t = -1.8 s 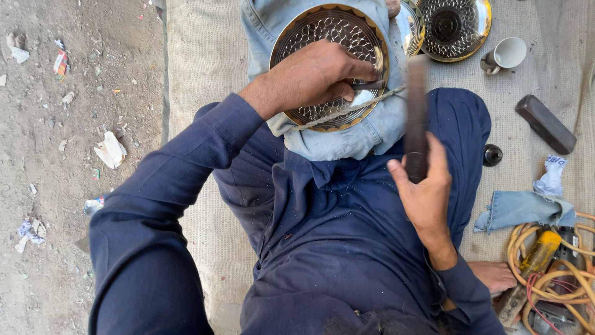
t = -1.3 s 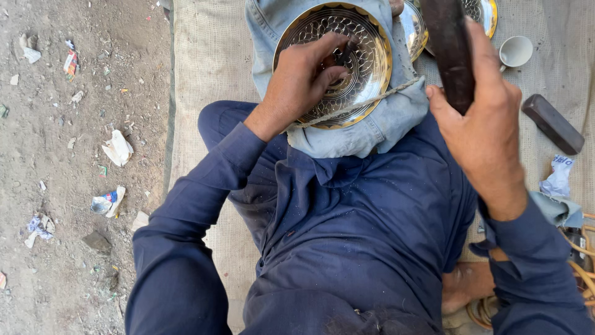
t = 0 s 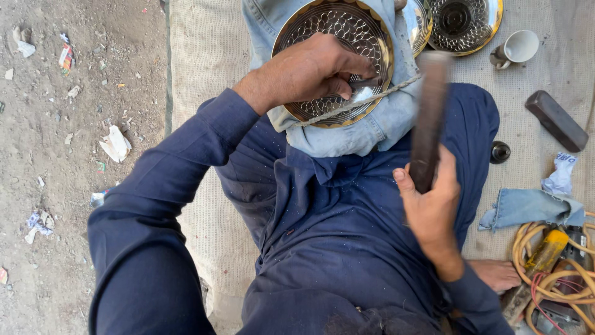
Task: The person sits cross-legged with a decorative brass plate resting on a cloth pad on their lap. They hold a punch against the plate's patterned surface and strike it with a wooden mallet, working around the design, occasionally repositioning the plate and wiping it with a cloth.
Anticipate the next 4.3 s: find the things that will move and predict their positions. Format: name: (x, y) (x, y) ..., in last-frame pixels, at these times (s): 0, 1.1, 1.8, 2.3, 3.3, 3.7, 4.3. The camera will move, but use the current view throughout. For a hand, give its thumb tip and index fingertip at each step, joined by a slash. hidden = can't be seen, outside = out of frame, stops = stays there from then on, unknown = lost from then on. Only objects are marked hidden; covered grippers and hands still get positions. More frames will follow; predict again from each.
dark wooden mallet stick: (426, 140) (469, 152) (491, 170) hidden hidden hidden (471, 190)
small metal punch: (361, 82) hidden (211, 90) outside (330, 5) outside (226, 98)
left hand: (351, 95)/(375, 72) (326, 58)/(332, 25) (222, 91)/(210, 81) (335, 2)/outside (347, 6)/outside (315, 3)/outside (229, 104)/(226, 92)
right hand: (397, 167)/(429, 143) (441, 174)/(476, 154) (480, 174)/(496, 164) (474, 122)/(478, 110) (392, 59)/(396, 30) (421, 74)/(435, 39) (468, 179)/(473, 168)

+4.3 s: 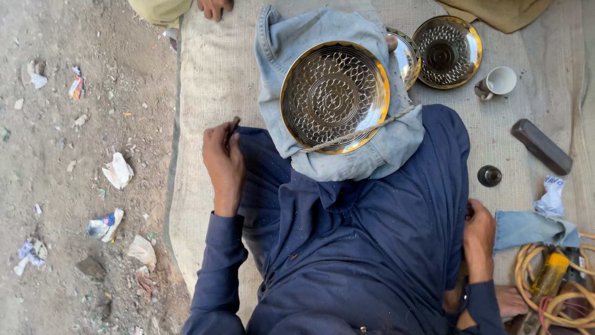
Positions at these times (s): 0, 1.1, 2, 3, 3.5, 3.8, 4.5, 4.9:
dark wooden mallet stick: (468, 214) (476, 150) (426, 147) (435, 84) (452, 107) (455, 123) (428, 181) (434, 123)
small metal punch: (232, 128) (347, 59) (380, 96) (333, 71) (369, 71) (378, 82) (380, 111) (378, 89)
left hand: (234, 133)/(232, 122) (355, 78)/(357, 52) (369, 106)/(393, 87) (350, 85)/(346, 52) (370, 94)/(374, 57) (372, 102)/(388, 71) (368, 117)/(395, 104) (368, 104)/(387, 79)
right hand: (463, 203)/(467, 192) (442, 166)/(466, 147) (420, 169)/(457, 136) (438, 104)/(436, 45) (439, 132)/(463, 75) (436, 148)/(474, 98) (391, 198)/(424, 175) (419, 150)/(448, 119)

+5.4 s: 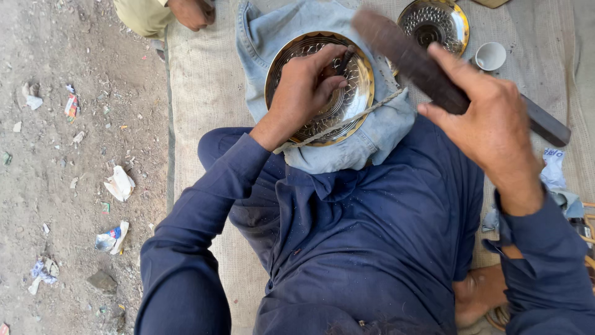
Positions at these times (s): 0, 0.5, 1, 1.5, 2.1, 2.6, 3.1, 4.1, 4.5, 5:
dark wooden mallet stick: (430, 77) (433, 102) (421, 153) (419, 180) (411, 147) (421, 90) (424, 136) (391, 171) (394, 163) (436, 164)
small metal punch: (342, 61) (361, 78) (369, 94) (366, 119) (364, 96) (345, 71) (357, 87) (358, 110) (360, 106) (279, 93)
left hand: (347, 80)/(347, 46) (354, 94)/(370, 62) (356, 107)/(379, 86) (351, 125)/(381, 115) (352, 107)/(377, 87) (343, 90)/(351, 58) (351, 102)/(371, 73) (349, 120)/(372, 106) (349, 118)/(376, 99) (338, 88)/(355, 65)
right hand: (412, 106)/(433, 38) (414, 140)/(449, 90) (397, 174)/(417, 153) (375, 191)/(392, 179) (381, 170)/(401, 159) (407, 128)/(429, 99) (394, 162)/(415, 139) (375, 191)/(393, 176) (380, 186)/(402, 168) (406, 183)/(427, 171)

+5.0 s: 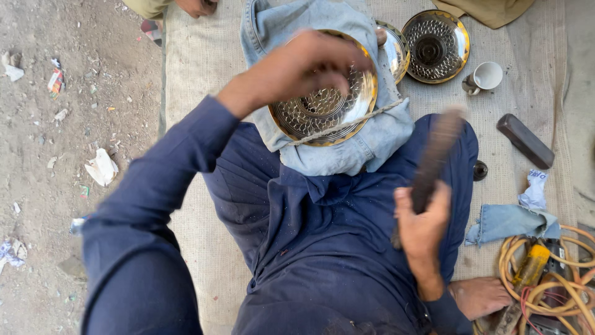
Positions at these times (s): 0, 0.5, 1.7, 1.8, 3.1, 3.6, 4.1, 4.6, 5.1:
dark wooden mallet stick: (429, 175) (477, 162) (460, 150) (461, 145) (483, 165) (475, 188) (467, 211) (459, 235) (459, 235)
small metal punch: (282, 90) (219, 73) (216, 123) (223, 133) (248, 137) (249, 128) (230, 121) (244, 125) (259, 129)
small blue denim rag: (512, 223) (512, 223) (512, 223) (512, 223) (512, 223) (512, 223) (512, 223) (512, 223) (513, 205)
left hand: (344, 91)/(363, 70) (234, 68)/(222, 57) (220, 126)/(212, 116) (222, 139)/(221, 129) (241, 137)/(239, 133) (258, 113)/(260, 125) (243, 115)/(235, 106) (264, 127)/(262, 129) (266, 123)/(262, 111)
right hand: (398, 190)/(419, 181) (458, 165)/(471, 168) (444, 157)/(465, 160) (446, 154)/(467, 159) (470, 164)/(487, 161) (466, 156)/(468, 154) (446, 161)/(463, 149) (480, 217)/(493, 212) (521, 178)/(533, 195)

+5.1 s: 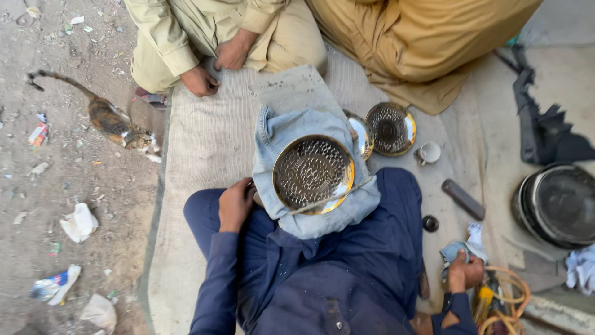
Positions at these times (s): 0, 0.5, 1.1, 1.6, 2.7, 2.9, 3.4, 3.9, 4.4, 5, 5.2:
small metal punch: (251, 189) hidden hidden hidden (271, 183) (271, 183) (273, 182) (272, 181) (239, 186) (253, 137) (266, 131)
small blue denim rag: (459, 253) (399, 228) (345, 218) (330, 199) (301, 180) (309, 183) (318, 144) (299, 157) (435, 234) (471, 292) (471, 292)
left hand: (257, 184)/(254, 174) (325, 221)/(313, 190) (334, 223)/(331, 206) (330, 224)/(327, 194) (277, 175)/(276, 175) (278, 175)/(277, 176) (278, 174)/(278, 175) (276, 174)/(276, 174) (250, 184)/(241, 177) (268, 145)/(251, 132) (282, 136)/(261, 122)
right hand: (464, 230)/(474, 243) (429, 197)/(414, 207) (363, 127)/(382, 112) (319, 219)/(323, 191) (298, 195)/(294, 159) (308, 194)/(311, 169) (328, 157)/(319, 143) (301, 162)/(295, 157) (435, 220)/(438, 209) (428, 240)/(432, 239) (415, 238)/(419, 230)

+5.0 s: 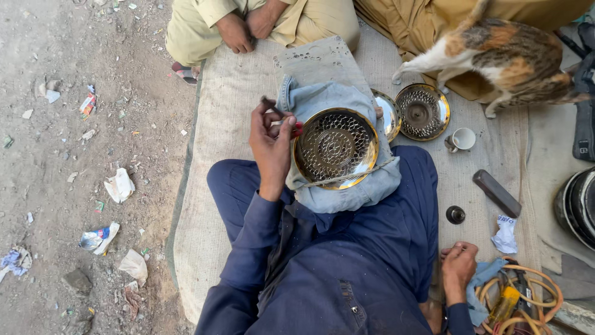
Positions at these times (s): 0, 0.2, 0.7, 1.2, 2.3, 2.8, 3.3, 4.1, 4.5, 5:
dark wooden mallet stick: hidden hidden hidden (482, 201) (417, 110) (404, 113) (393, 151) (404, 162) (404, 158) (453, 220)
small metal punch: (276, 111) (290, 105) (282, 108) (296, 117) (309, 115) (330, 101) (348, 110) (345, 107) (346, 112) (245, 98)
left hand: (290, 120)/(275, 105) (306, 111)/(286, 97) (298, 108)/(278, 98) (308, 118)/(293, 109) (321, 112)/(308, 101) (334, 112)/(334, 93) (338, 122)/(356, 104) (338, 118)/(354, 101) (336, 124)/(355, 108) (262, 101)/(251, 82)
right hand: (453, 232)/(457, 232) (438, 229)/(444, 221) (433, 240)/(448, 225) (452, 209)/(454, 212) (396, 122)/(369, 89) (400, 145)/(412, 99) (386, 171)/(412, 141) (384, 183)/(412, 158) (382, 178)/(412, 150) (445, 227)/(460, 218)

